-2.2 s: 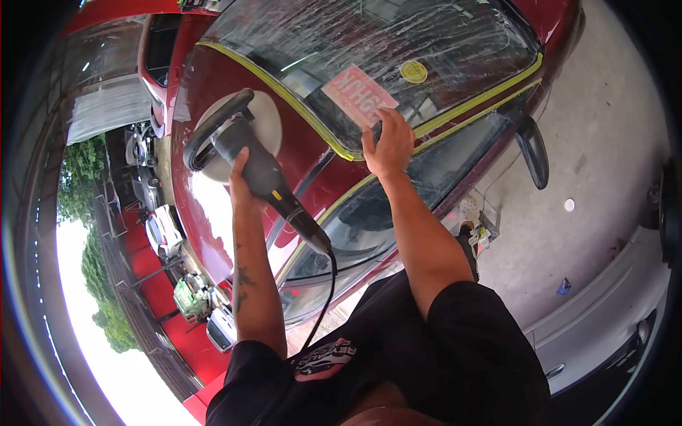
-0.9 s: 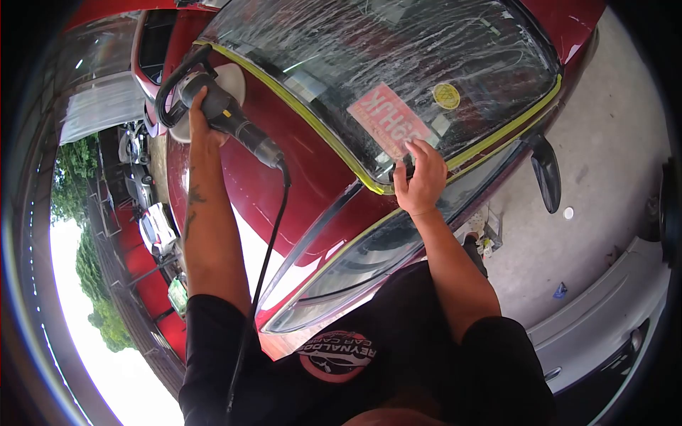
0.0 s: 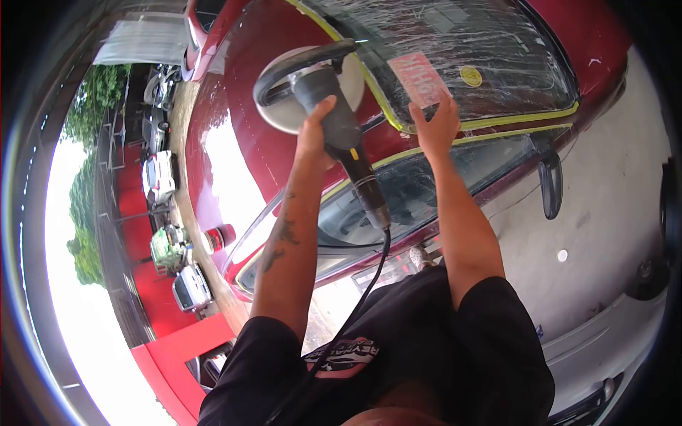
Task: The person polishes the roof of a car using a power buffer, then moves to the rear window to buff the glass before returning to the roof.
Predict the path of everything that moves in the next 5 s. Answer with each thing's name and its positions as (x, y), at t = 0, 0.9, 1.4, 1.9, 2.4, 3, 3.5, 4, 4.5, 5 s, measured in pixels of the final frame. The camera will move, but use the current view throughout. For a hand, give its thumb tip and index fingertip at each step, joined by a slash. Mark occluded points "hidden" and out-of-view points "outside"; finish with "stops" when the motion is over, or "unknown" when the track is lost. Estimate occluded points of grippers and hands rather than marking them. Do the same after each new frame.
gray corded power buffer: (332, 117) (254, 207) (277, 166) (311, 134) (339, 119) (314, 97) (292, 57) (273, 27) (269, 30) (282, 42)
left hand: (331, 98)/(340, 106) (253, 201)/(267, 199) (273, 157)/(296, 159) (303, 122)/(328, 123) (332, 105)/(355, 108) (307, 175)/(299, 180) (311, 176)/(301, 185) stops
right hand: (412, 104)/(439, 89) (284, 237)/(295, 231) (314, 237)/(323, 202) (343, 212)/(358, 171) (376, 208)/(385, 159) (368, 169)/(369, 124) (337, 108)/(344, 70) (308, 63)/(315, 36) (305, 62)/(311, 33) (328, 83)/(332, 47)

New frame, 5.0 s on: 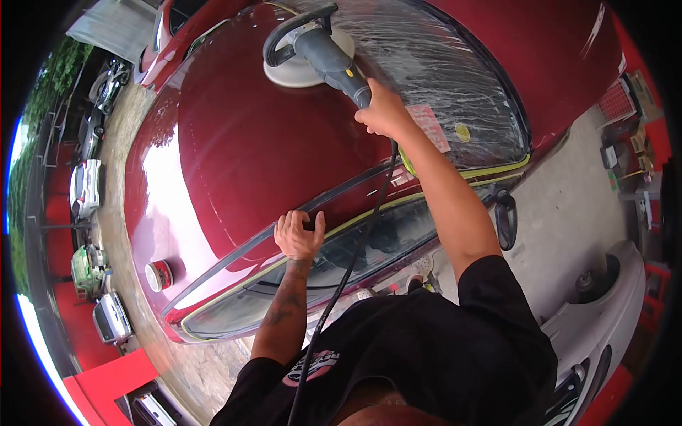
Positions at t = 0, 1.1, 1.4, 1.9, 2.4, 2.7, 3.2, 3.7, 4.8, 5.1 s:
gray corded power buffer: (325, 58) (376, 134) (385, 162) (288, 211) (252, 226) (293, 199) (344, 171) (341, 122) (295, 51) (298, 36)
left hand: (320, 212)/(306, 221) (319, 212)/(305, 221) (363, 209)/(358, 207) (302, 216)/(310, 210) (261, 225)/(275, 219) (308, 203)/(318, 205) (336, 151)/(352, 161) (344, 101)/(351, 116) (297, 34)/(301, 44) (300, 20)/(304, 30)
right hand: (364, 116)/(370, 81) (412, 217)/(420, 175) (417, 254)/(428, 211) (349, 280)/(344, 232) (314, 285)/(286, 259) (342, 274)/(347, 227) (373, 250)/(384, 215) (421, 155)/(437, 147) stops

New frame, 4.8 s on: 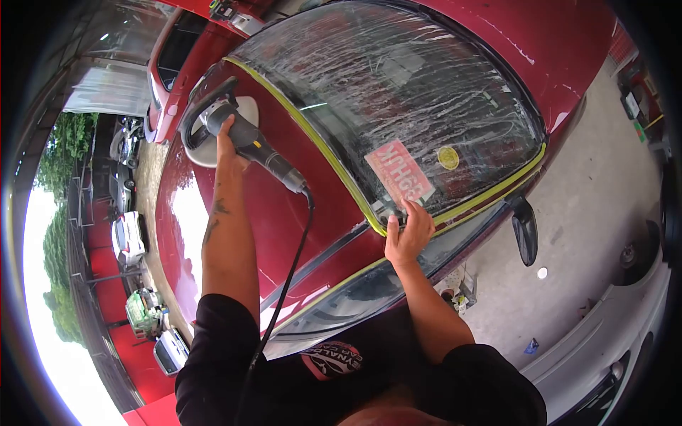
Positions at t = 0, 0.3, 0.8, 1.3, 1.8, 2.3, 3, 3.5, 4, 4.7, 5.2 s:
gray corded power buffer: (239, 132) (240, 111) (251, 118) (260, 145) (261, 138) (271, 188) (281, 233) (279, 197) (262, 127) (278, 160) (311, 226)
left hand: (232, 115)/(244, 120) (233, 95)/(245, 100) (244, 100)/(258, 108) (254, 124)/(268, 136) (256, 118)/(267, 129) (263, 165)/(278, 173) (272, 207)/(281, 208) (270, 176)/(285, 184) (258, 107)/(270, 116) (267, 133)/(282, 144) (305, 206)/(319, 212)
right hand: (391, 216)/(406, 200) (392, 216)/(405, 200) (392, 216)/(406, 200) (391, 215)/(406, 200) (391, 215)/(406, 200) (382, 214)/(403, 197) (309, 261)/(326, 242) (387, 214)/(405, 201) stops

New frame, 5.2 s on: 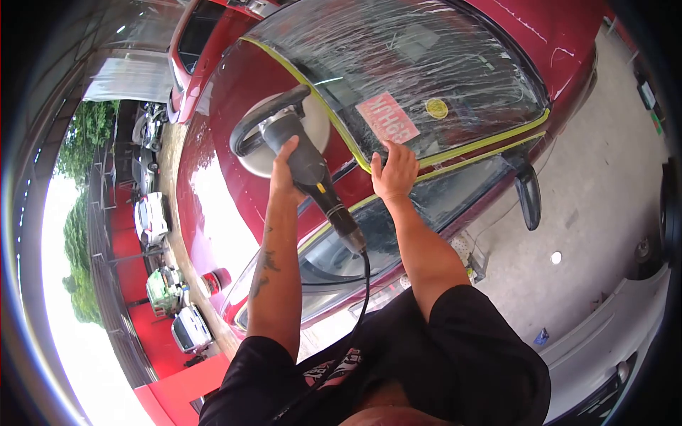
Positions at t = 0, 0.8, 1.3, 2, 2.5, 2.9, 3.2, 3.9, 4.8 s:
gray corded power buffer: (299, 157) (294, 205) (281, 217) (297, 187) (283, 193) (236, 247) (222, 274) (234, 248) (244, 138)
left hand: (294, 137)/(308, 146) (287, 191)/(305, 196) (277, 201)/(291, 202) (305, 187)/(313, 183) (282, 205)/(296, 192) (237, 250)/(252, 239) (219, 275)/(230, 264) (233, 240)/(246, 231) (252, 259)/(249, 264)
right hand: (376, 155)/(387, 141) (319, 236)/(322, 229) (305, 250)/(319, 240) (341, 265)/(351, 238) (348, 258)/(342, 229) (289, 286)/(275, 261) (264, 298)/(251, 273) (276, 292)/(263, 262) (288, 182)/(290, 154)

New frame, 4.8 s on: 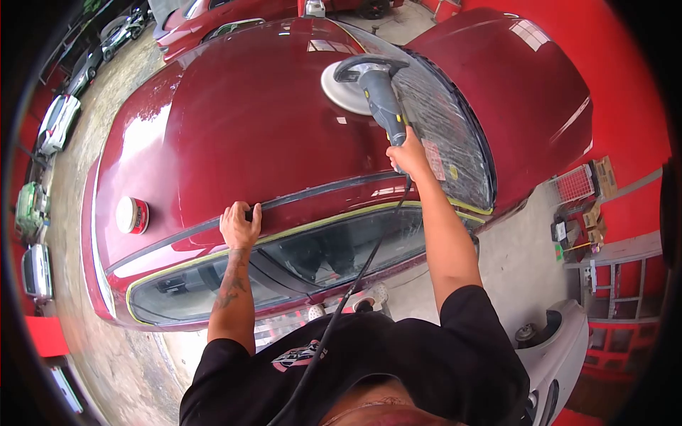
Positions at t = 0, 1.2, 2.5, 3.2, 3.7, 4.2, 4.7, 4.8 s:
gray corded power buffer: (378, 94) (412, 152) (334, 68) (359, 95) (366, 96) (283, 106) (266, 127) (283, 121)
right hand: (391, 152)/(399, 134) (417, 228)/(432, 199) (349, 115)/(352, 99) (380, 159)/(385, 130) (382, 157)/(387, 131) (322, 163)/(318, 132) (321, 183)/(315, 148) (335, 181)/(332, 147)

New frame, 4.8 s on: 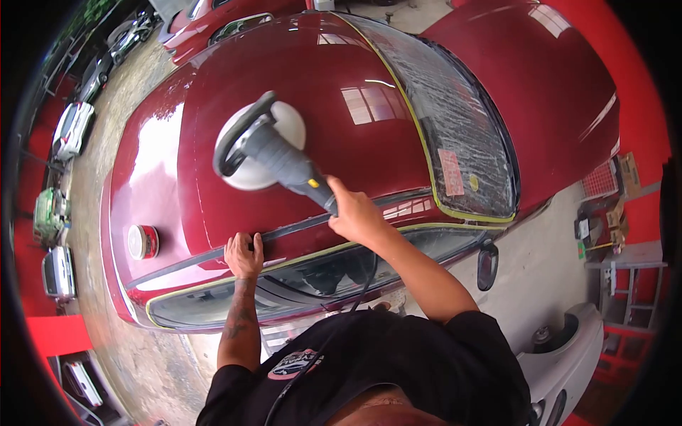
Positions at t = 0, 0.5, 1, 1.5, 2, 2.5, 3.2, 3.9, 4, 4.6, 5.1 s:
gray corded power buffer: (274, 152) (387, 133) (310, 168) (224, 170) (316, 101) (328, 69) (201, 126) (368, 78) (376, 82) (234, 103) (201, 114)
right hand: (335, 216)/(331, 177) (410, 220)/(421, 185) (356, 249)/(361, 207) (286, 218)/(282, 177) (356, 168)/(362, 146) (350, 122)/(358, 106) (253, 159)/(249, 130) (389, 138)/(395, 121) (393, 145)/(401, 130) (277, 149)/(282, 124) (244, 147)/(247, 127)

